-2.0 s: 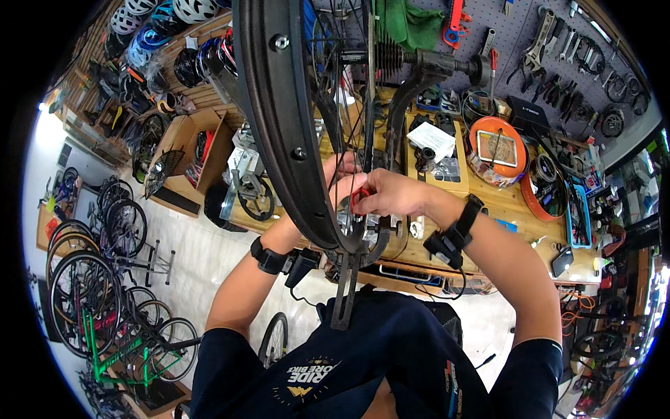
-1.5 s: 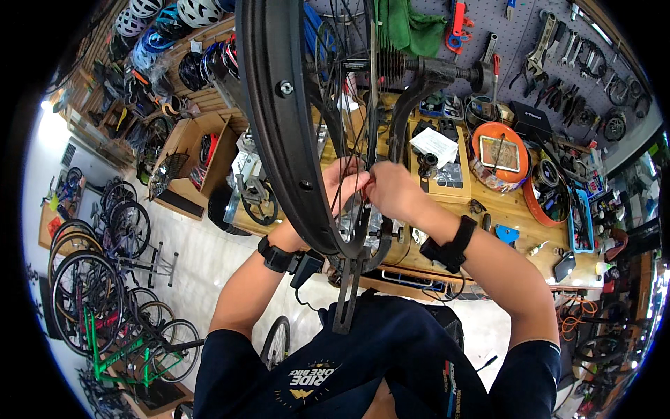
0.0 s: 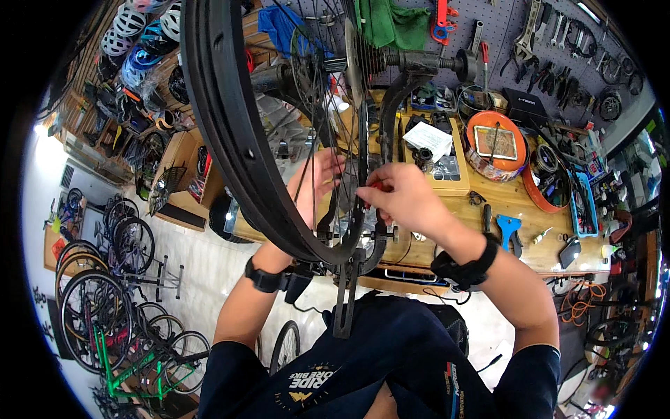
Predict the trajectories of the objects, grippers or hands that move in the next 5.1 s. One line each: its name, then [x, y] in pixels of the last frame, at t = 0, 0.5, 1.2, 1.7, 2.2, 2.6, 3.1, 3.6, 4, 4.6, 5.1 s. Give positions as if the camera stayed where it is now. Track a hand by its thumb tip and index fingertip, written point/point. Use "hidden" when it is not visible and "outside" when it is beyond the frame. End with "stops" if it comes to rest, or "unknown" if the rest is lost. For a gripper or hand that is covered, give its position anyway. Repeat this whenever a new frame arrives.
black spoked bicycle wheel: [278, 126] [272, 128] [273, 131] [276, 131] [305, 123] [308, 120] [309, 109] [305, 123] [307, 126] [299, 126] [301, 121]
red spoke wrench: [377, 189] [350, 219] [342, 221] [337, 208] [344, 207] [345, 210] [350, 205] [344, 206] [345, 216] [346, 210] [342, 217]
left hand: [324, 161]/[331, 149] [337, 167]/[344, 150] [335, 168]/[346, 150] [332, 165]/[347, 153] [329, 171]/[350, 171] [339, 173]/[351, 173] stops
right hand: [361, 195]/[368, 195] [344, 208]/[346, 215] [335, 218]/[334, 216] [326, 212]/[338, 202] [322, 218]/[318, 218] [335, 215]/[333, 225] [328, 221]/[348, 229] [331, 216]/[343, 206] [348, 213]/[338, 222] [333, 213]/[347, 205] [344, 214]/[345, 225]

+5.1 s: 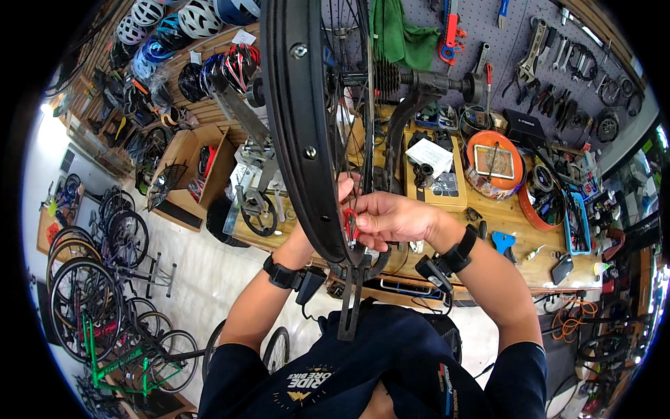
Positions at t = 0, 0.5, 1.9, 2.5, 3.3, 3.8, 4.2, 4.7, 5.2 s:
black spoked bicycle wheel: [315, 130] [310, 129] [301, 134] [301, 136] [313, 131] [310, 131] [308, 131] [315, 114] [319, 114]
red spoke wrench: [351, 223] [350, 218] [368, 187] [369, 215] [359, 208] [356, 215] [352, 223] [352, 217] [354, 218]
right hand: [353, 220]/[352, 231] [334, 223]/[342, 222] [373, 191]/[373, 194] [374, 213]/[363, 213] [347, 215]/[351, 217] [360, 216]/[339, 217] [364, 216]/[335, 224] [343, 226]/[353, 226] [353, 228]/[349, 228]

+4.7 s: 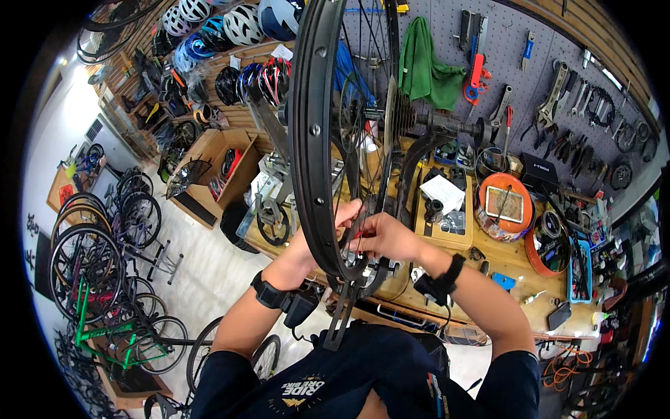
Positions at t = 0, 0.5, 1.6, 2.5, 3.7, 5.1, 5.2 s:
black spoked bicycle wheel: [337, 140] [341, 141] [327, 157] [325, 156] [333, 155] [325, 153] [324, 153]
red spoke wrench: [358, 239] [359, 240] [389, 224] [363, 241] stops
left hand: [351, 202]/[362, 212] [353, 199]/[364, 209] [355, 206]/[363, 209] [361, 209]/[368, 204] [360, 206]/[368, 207] [365, 211]/[373, 206] [366, 211]/[374, 207]
right hand: [348, 245]/[357, 248] [356, 248]/[353, 249] [381, 220]/[380, 225] [349, 245]/[359, 257] [346, 247]/[360, 241] [362, 241]/[366, 244] [367, 232]/[368, 233]

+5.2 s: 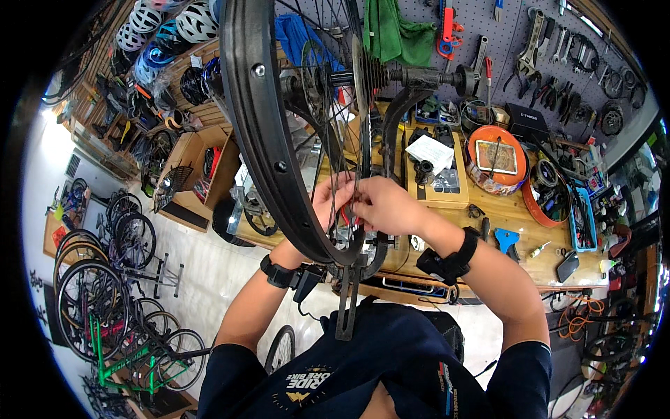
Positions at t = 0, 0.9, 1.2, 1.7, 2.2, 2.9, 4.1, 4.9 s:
black spoked bicycle wheel: [295, 130] [292, 126] [289, 129] [289, 128] [292, 133] [298, 127] [313, 104] [309, 101]
red spoke wrench: [349, 215] [353, 218] [358, 221] [355, 217] [348, 223] [344, 225] [337, 222] [345, 214]
left hand: [351, 184]/[359, 178] [331, 173]/[338, 160] [341, 173]/[347, 162] [344, 176]/[350, 165] [342, 177]/[349, 165] [336, 176]/[352, 171] [336, 158]/[351, 174] [343, 172]/[352, 172]
right hand: [355, 206]/[358, 207] [357, 220]/[350, 211] [357, 219]/[351, 213] [351, 217]/[347, 207] [348, 221]/[341, 216] [349, 221]/[340, 213] [348, 211]/[331, 222] [335, 227]/[333, 219]

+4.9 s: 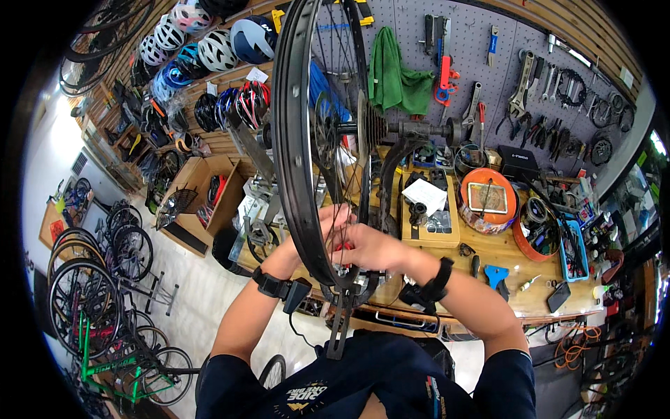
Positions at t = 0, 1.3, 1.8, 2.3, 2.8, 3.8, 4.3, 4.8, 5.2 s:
black spoked bicycle wheel: [319, 145] [317, 162] [316, 170] [312, 169] [311, 164] [303, 170] [303, 174] [303, 173] [297, 173]
red spoke wrench: [344, 247] [341, 247] [338, 252] [337, 244] [340, 244] [400, 234] [407, 249] [405, 252] [402, 255]
left hand: [345, 210]/[353, 211] [336, 198]/[351, 214] [335, 193]/[353, 212] [336, 198]/[356, 215] [334, 195]/[351, 214] [339, 203]/[343, 189] [304, 163]/[348, 182] [306, 164]/[348, 181] [336, 204]/[352, 203]
right hand: [335, 257]/[333, 251] [322, 257]/[328, 253] [346, 245]/[338, 255] [329, 247]/[338, 238] [321, 253]/[325, 247] [403, 233]/[393, 228] [408, 247]/[401, 244] [406, 251]/[401, 248] [403, 253]/[398, 251]

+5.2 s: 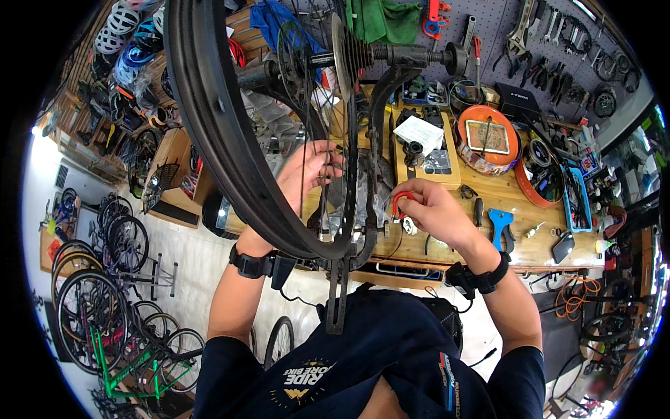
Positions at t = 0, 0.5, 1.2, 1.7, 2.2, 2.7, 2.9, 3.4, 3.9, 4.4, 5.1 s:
black spoked bicycle wheel: [264, 123] [262, 123] [264, 124] [267, 129] [273, 126] [270, 129] [275, 125] [277, 118] [265, 130] [267, 132] [271, 129]
red spoke wrench: [401, 204] [384, 203] [345, 201] [339, 206] [348, 201] [345, 204] [346, 203] [350, 193] [358, 199] [350, 200] [338, 203]
left hand: [315, 152]/[335, 148] [331, 161]/[346, 159] [333, 166]/[340, 153] [332, 173]/[338, 152] [336, 171]/[339, 148] [334, 172]/[339, 150] [333, 174]/[340, 153] [334, 173]/[337, 154] [343, 179]/[333, 152] [338, 174]/[339, 155] [341, 176]/[347, 169]
right hand: [401, 203]/[395, 200] [383, 205]/[379, 201] [336, 209]/[346, 201] [331, 211]/[348, 198] [339, 210]/[331, 184] [339, 216]/[354, 217] [338, 220]/[347, 219] [349, 203]/[344, 203] [347, 209]/[351, 209] [337, 207]/[350, 213] [327, 210]/[356, 210]

